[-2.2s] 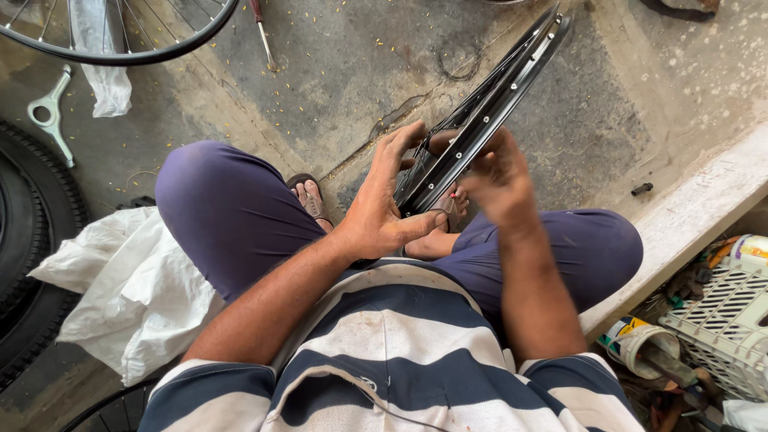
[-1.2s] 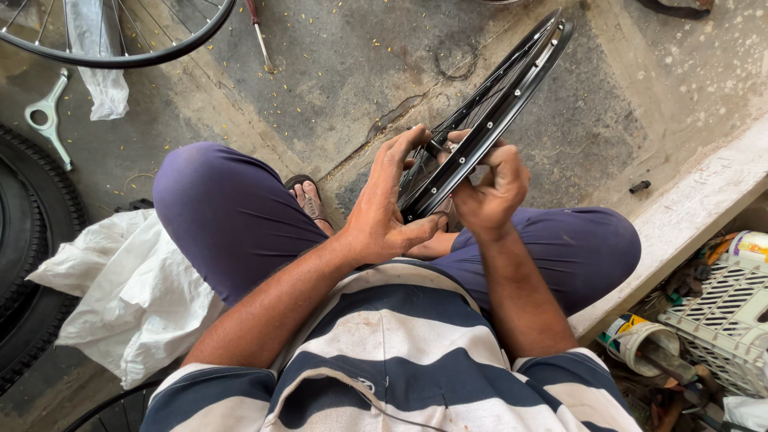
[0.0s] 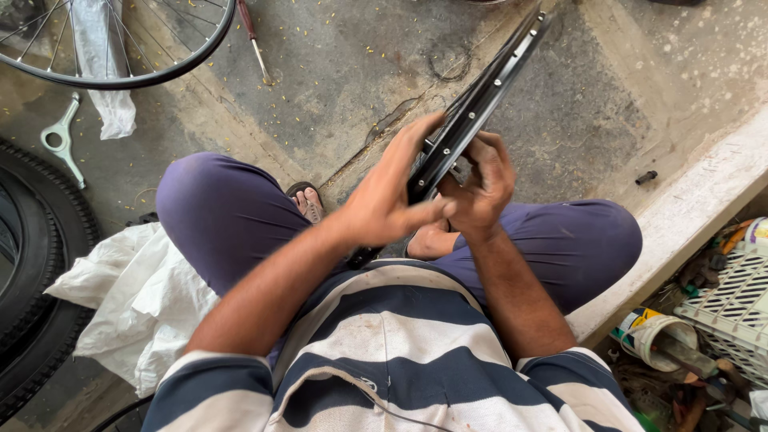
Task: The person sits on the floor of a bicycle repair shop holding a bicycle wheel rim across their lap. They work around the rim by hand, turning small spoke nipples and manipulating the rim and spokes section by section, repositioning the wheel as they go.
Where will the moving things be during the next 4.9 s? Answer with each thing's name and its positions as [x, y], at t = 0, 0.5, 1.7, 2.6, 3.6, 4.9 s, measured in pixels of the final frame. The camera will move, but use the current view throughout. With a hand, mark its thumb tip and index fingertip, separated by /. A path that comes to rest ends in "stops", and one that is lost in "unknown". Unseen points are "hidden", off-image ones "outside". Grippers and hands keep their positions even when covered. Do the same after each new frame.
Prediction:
left hand: [452, 209]/[439, 108] [428, 220]/[440, 137] [415, 226]/[407, 134] [415, 229]/[404, 138] [412, 229]/[404, 140] [415, 232]/[405, 144]
right hand: [442, 167]/[457, 132] [466, 157]/[480, 143] [434, 137]/[438, 125] [428, 142]/[432, 126] [446, 157]/[449, 134] [445, 149]/[466, 149]

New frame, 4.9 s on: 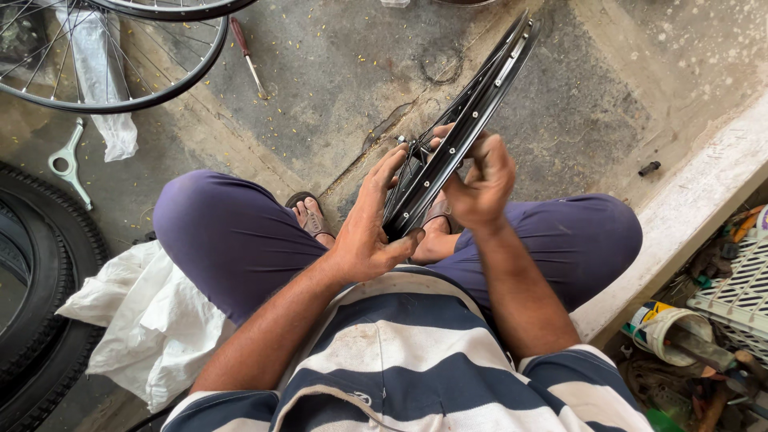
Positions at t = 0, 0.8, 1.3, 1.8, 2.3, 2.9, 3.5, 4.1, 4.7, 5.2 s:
left hand: [413, 236]/[397, 150] [412, 237]/[400, 151] [414, 240]/[397, 153] [414, 238]/[396, 152] [417, 241]/[402, 154] [427, 220]/[412, 126] [414, 217]/[418, 127] [419, 217]/[403, 122] stops
right hand: [437, 152]/[458, 151] [416, 156]/[420, 134] [445, 166]/[442, 139] [443, 158]/[447, 148] [433, 153]/[456, 147] [452, 162]/[449, 152] [451, 155]/[451, 144] [438, 163]/[448, 134] [433, 153]/[442, 132] [426, 145]/[431, 127]

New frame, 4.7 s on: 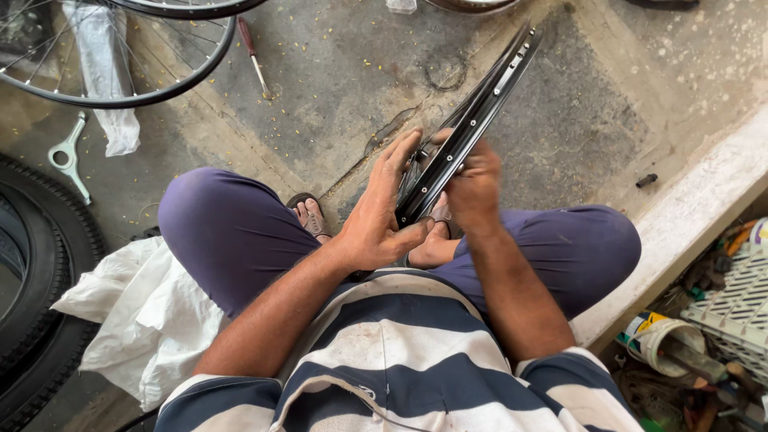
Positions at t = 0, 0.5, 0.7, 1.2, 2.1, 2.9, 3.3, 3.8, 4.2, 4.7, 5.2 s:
right hand: [436, 158]/[445, 138] [430, 151]/[435, 133] [437, 156]/[443, 135] [431, 146]/[437, 135] [455, 167]/[459, 137] [450, 180]/[432, 143] [439, 172]/[461, 164] [430, 166]/[457, 150] [419, 146]/[429, 123] [428, 154]/[451, 166] [459, 176]/[463, 153]

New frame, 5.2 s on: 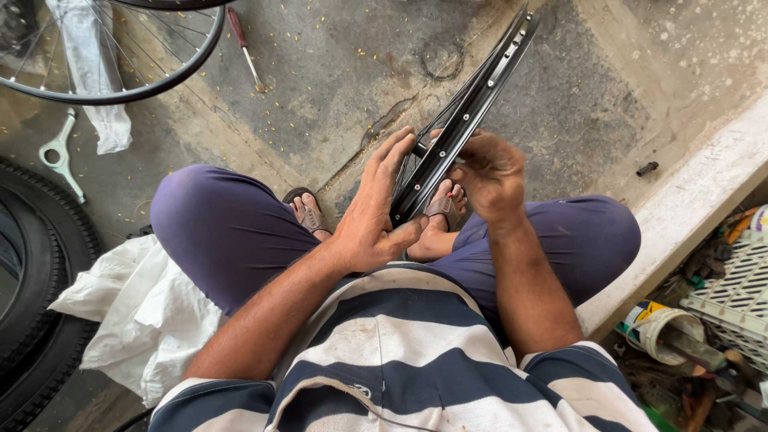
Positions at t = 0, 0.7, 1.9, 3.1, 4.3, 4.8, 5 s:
black spoked bicycle wheel: [460, 125] [441, 134] [445, 127] [452, 126] stops
left hand: [417, 224]/[407, 135] [464, 149]/[460, 49] [411, 224]/[386, 130] [414, 224]/[394, 131] [422, 225]/[400, 133] [421, 228]/[401, 137] [416, 226]/[394, 134]
right hand: [456, 169]/[460, 145] [444, 145]/[443, 128] [435, 171]/[443, 157] [447, 170]/[454, 154] [432, 173]/[430, 140] [418, 166]/[434, 145] [425, 176]/[414, 152]

